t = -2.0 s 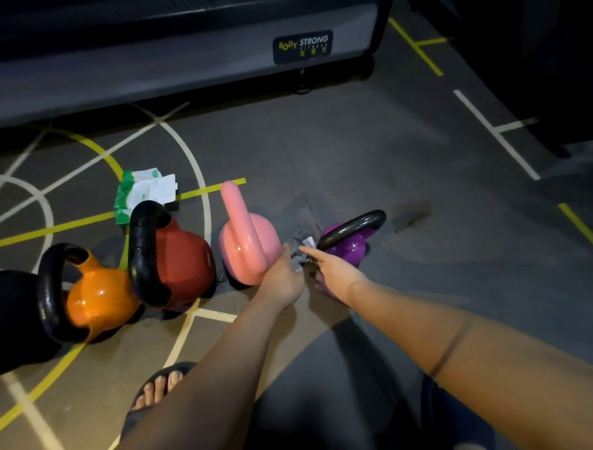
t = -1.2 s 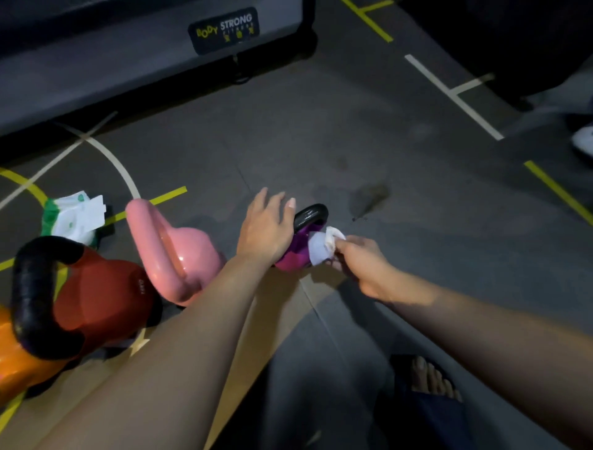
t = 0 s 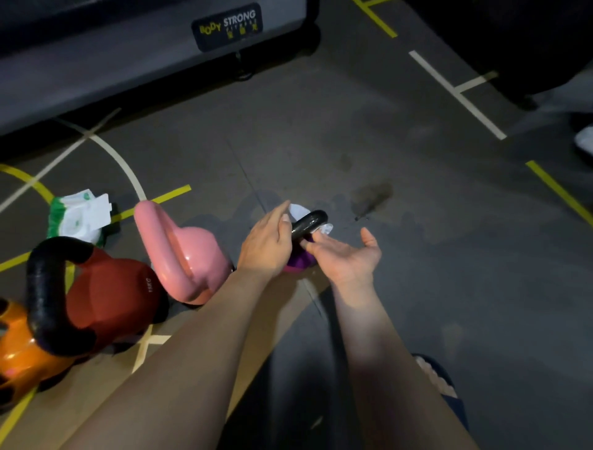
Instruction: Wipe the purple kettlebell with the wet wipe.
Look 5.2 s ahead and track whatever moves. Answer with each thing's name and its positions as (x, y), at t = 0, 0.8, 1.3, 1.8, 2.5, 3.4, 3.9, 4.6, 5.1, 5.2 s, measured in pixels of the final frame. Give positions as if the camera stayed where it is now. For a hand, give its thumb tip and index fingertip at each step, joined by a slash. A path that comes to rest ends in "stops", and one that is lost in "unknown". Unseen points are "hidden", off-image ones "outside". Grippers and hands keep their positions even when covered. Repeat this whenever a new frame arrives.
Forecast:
purple kettlebell with black handle: (301, 243) (302, 244) (300, 243) (297, 237) (298, 239) (298, 232) (283, 238) (291, 248) (295, 238) (295, 238)
white wet wipe: (313, 223) (314, 225) (315, 224) (303, 234) (302, 234) (297, 239) (278, 241) (301, 235) (278, 258) (276, 260)
left hand: (282, 216)/(288, 202) (285, 214)/(283, 192) (284, 213)/(284, 191) (282, 213)/(282, 190) (281, 210)/(281, 188) (287, 208)/(280, 186) (268, 241)/(271, 223) (252, 275)/(274, 232) (239, 276)/(275, 233) (242, 274)/(272, 232)
right hand: (352, 220)/(312, 220) (354, 216)/(322, 223) (348, 214)/(329, 220) (320, 228)/(299, 220) (329, 226)/(299, 219) (309, 229)/(302, 233) (295, 231)/(282, 229) (321, 230)/(326, 234) (275, 268)/(268, 258) (271, 278)/(270, 271)

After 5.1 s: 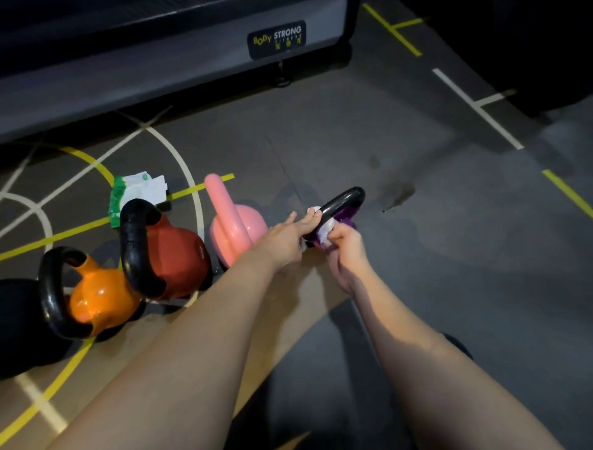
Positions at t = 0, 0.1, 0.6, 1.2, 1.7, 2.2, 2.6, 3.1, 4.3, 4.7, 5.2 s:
white wet wipe: (324, 229) (321, 232) (317, 238) (327, 238) (321, 231) (320, 242) (319, 238) (318, 240) (356, 203) (394, 218) (366, 212)
left hand: (288, 244)/(320, 209) (291, 242)/(318, 209) (289, 247)/(320, 211) (293, 243)/(322, 209) (290, 247)/(320, 207) (292, 247)/(321, 209) (289, 248)/(321, 209) (293, 245)/(318, 207) (297, 244)/(323, 209) (336, 219)/(321, 201) (324, 213)/(324, 201)
right hand: (325, 235)/(312, 231) (318, 246)/(313, 244) (320, 243)/(316, 242) (336, 245)/(327, 221) (320, 227)/(311, 231) (329, 241)/(322, 229) (319, 241)/(311, 233) (321, 243)/(312, 229) (357, 210)/(352, 200) (392, 229)/(389, 216) (364, 218)/(365, 203)

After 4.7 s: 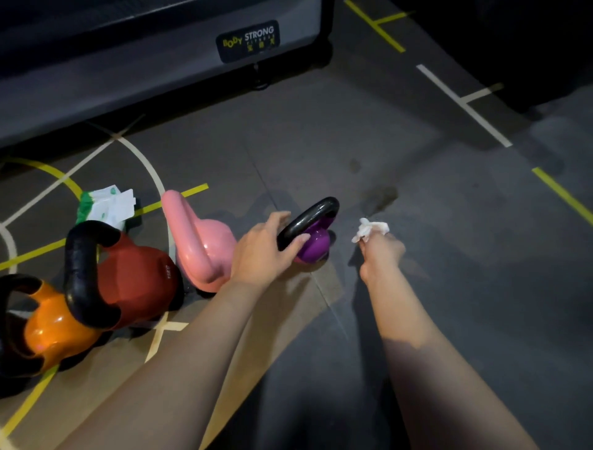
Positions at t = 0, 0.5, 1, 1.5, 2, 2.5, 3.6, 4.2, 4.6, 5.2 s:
purple kettlebell with black handle: (312, 234) (309, 231) (307, 233) (306, 236) (302, 240) (302, 238) (311, 233) (304, 239) (302, 239) (308, 241)
white wet wipe: (370, 229) (341, 223) (340, 214) (336, 213) (321, 222) (331, 218) (296, 220) (289, 218) (280, 224) (291, 226)
left hand: (304, 235)/(289, 215) (293, 227)/(294, 213) (296, 230)/(297, 214) (295, 232)/(297, 215) (287, 236)/(291, 216) (292, 232)/(284, 201) (254, 276)/(252, 243) (282, 233)/(275, 201) (278, 238)/(280, 228) (287, 241)/(291, 225)
right hand: (368, 241)/(363, 228) (338, 230)/(341, 212) (322, 220)/(327, 206) (319, 223)/(323, 217) (314, 225)/(307, 212) (322, 222)/(321, 214) (258, 236)/(261, 237) (307, 233)/(314, 185) (322, 227)/(325, 220) (327, 231)/(327, 225)

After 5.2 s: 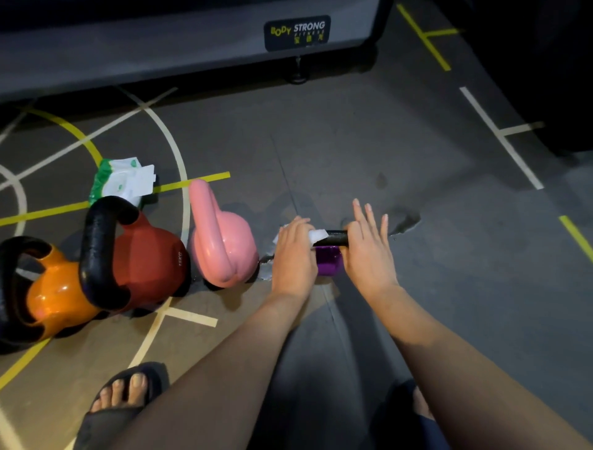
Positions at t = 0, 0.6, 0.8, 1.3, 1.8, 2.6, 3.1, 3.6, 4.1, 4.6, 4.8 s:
purple kettlebell with black handle: (327, 253) (320, 251) (319, 252) (323, 249) (320, 247) (324, 250) (324, 254) (322, 252) (320, 255) (312, 270) (314, 263)
white wet wipe: (313, 236) (288, 239) (292, 239) (286, 236) (288, 242) (293, 241) (306, 248) (288, 250) (293, 253) (280, 207) (231, 185)
left hand: (307, 250)/(313, 235) (306, 244)/(301, 233) (314, 241)/(310, 235) (306, 255)/(288, 234) (292, 251)/(284, 257) (306, 240)/(302, 238) (300, 254)/(305, 232) (312, 246)/(293, 234) (291, 267)/(284, 261) (266, 224)/(271, 204) (228, 200)/(240, 182)
right hand: (348, 247)/(349, 241) (342, 241)/(344, 226) (340, 244)/(342, 228) (345, 232)/(348, 216) (344, 230)/(347, 211) (348, 235)/(347, 225) (350, 240)/(346, 235) (348, 237)/(345, 231) (346, 241)/(348, 234) (310, 266)/(316, 259) (319, 242)/(329, 243)

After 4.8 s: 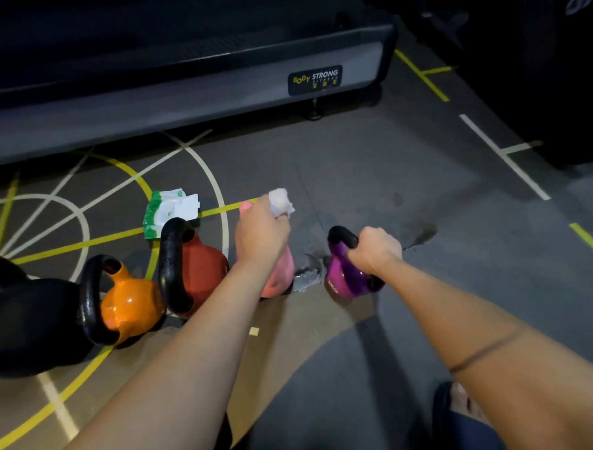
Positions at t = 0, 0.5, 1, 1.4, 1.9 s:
purple kettlebell with black handle: (350, 267) (331, 238) (325, 243) (314, 247) (235, 314)
white wet wipe: (280, 202) (292, 212) (294, 212) (272, 208) outside
left hand: (279, 214)/(286, 200) (282, 219)/(282, 217) (280, 220)/(281, 218) (268, 223)/(267, 214) outside
right hand: (351, 250)/(361, 251) (340, 225)/(344, 227) (331, 229)/(343, 230) (310, 197)/(325, 204) outside

